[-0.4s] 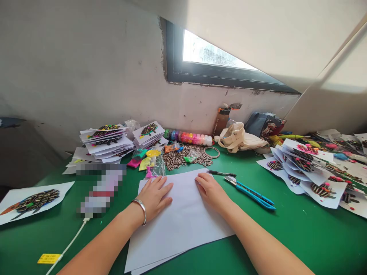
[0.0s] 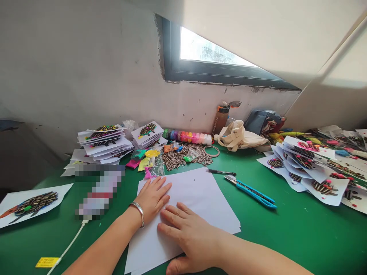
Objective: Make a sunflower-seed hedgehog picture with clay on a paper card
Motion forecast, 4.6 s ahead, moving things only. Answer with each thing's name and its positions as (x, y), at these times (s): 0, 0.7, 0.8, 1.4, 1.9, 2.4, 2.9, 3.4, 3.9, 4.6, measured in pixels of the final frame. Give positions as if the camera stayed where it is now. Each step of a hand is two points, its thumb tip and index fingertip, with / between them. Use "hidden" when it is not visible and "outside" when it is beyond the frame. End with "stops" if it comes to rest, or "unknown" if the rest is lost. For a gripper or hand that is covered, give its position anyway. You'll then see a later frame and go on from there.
white paper sheet: (179, 214) (184, 202) (182, 201) (186, 188) (173, 189) (180, 200) (182, 204) (189, 207) (182, 199) (181, 208)
left hand: (166, 195)/(171, 184) (158, 180)/(160, 182) (154, 176)/(156, 180) (145, 172)/(147, 166) (128, 175)/(128, 170) (139, 213)/(153, 198) (158, 231)/(153, 240) (161, 224)/(164, 229) (154, 208)/(156, 216) (156, 196)/(156, 206)
right hand: outside/(159, 230) (177, 233)/(172, 238) (179, 227)/(177, 227) (206, 181)/(209, 185) (196, 219)/(187, 203) (201, 240)/(190, 229) (209, 193)/(202, 197) (213, 183)/(209, 185) (216, 196)/(204, 193) (200, 191)/(200, 197)

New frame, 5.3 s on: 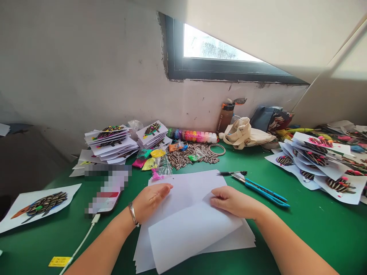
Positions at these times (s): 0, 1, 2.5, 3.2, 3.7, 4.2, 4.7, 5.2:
white paper sheet: (192, 222) (196, 200) (189, 196) (192, 196) (192, 196) (190, 194) (190, 197) (191, 203)
left hand: (170, 187)/(174, 188) (173, 196)/(168, 177) (198, 233)/(199, 204) (197, 237)/(199, 207) (196, 238)/(200, 208) (191, 224)/(195, 203) (189, 222)/(196, 203) (189, 231)/(198, 212)

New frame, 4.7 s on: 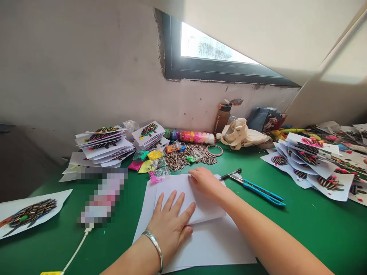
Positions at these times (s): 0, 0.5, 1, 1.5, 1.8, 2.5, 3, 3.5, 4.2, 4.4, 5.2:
white paper sheet: (189, 199) (190, 205) (190, 204) (192, 210) (192, 209) (194, 211) (197, 213) (195, 210) stops
left hand: (188, 226)/(195, 205) (189, 235)/(197, 214) (191, 230)/(197, 218) (195, 233)/(200, 220) (196, 239)/(200, 219) (195, 235)/(201, 216) (201, 251)/(199, 215) (194, 235)/(195, 210) (195, 234)/(197, 212) unknown
right hand: (194, 177)/(191, 180) (192, 188)/(189, 192) (191, 185)/(185, 179) (191, 184)/(185, 182) (192, 186)/(186, 186) (189, 185)/(186, 187) (192, 187)/(192, 192) (190, 184)/(190, 188) stops

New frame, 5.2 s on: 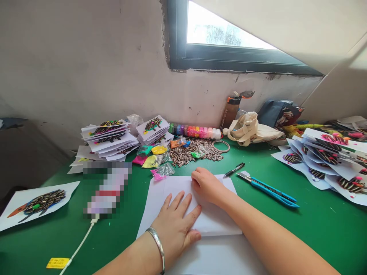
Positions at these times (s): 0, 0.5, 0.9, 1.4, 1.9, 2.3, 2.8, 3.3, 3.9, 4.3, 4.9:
white paper sheet: (198, 206) (199, 206) (199, 205) (195, 207) (195, 208) (196, 209) (197, 210) (201, 211) (196, 210) (195, 205) (188, 195)
blue utility knife: (268, 190) (268, 190) (268, 190) (268, 190) (268, 190) (268, 190) (268, 190) (268, 190) (268, 190) (268, 190) (251, 198)
left hand: (200, 233)/(201, 208) (201, 240)/(201, 208) (190, 238)/(203, 209) (193, 239)/(196, 207) (192, 273)/(192, 223) outside/(182, 235) outside/(206, 233) unknown
right hand: (196, 180)/(196, 185) (197, 180)/(195, 181) (183, 251)/(185, 204) (217, 250)/(213, 209) (217, 249)/(212, 209) (217, 250)/(212, 209) (216, 251)/(212, 210) outside/(191, 240) outside/(234, 236) (256, 236)/(245, 209) (262, 205)/(250, 191)

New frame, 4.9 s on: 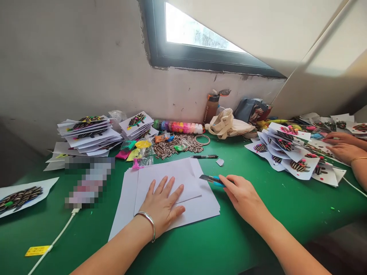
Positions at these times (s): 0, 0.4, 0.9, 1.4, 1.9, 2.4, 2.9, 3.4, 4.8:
blue utility knife: (221, 182) (221, 190) (223, 191) (221, 191) (222, 195) (221, 195) (217, 196) (214, 200) (198, 207)
right hand: (229, 187)/(221, 176) (229, 195)/(219, 185) (231, 196)/(221, 185) (229, 196)/(219, 185) (227, 199)/(215, 190) (225, 198)/(213, 191) (224, 201)/(212, 192) (221, 203)/(208, 195) (212, 213)/(200, 203)

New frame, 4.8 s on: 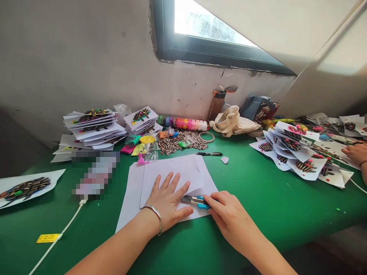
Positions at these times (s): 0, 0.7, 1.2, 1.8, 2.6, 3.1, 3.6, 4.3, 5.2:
blue utility knife: (204, 202) (204, 201) (203, 205) (196, 204) (187, 206) (178, 207) (175, 208) (163, 207) (242, 179)
right hand: (218, 209)/(205, 199) (213, 208)/(202, 198) (211, 210)/(200, 199) (204, 211)/(193, 200) (196, 213)/(185, 204) (189, 214)/(179, 206) (184, 217)/(174, 208) (174, 220)/(166, 207) (246, 184)/(243, 176)

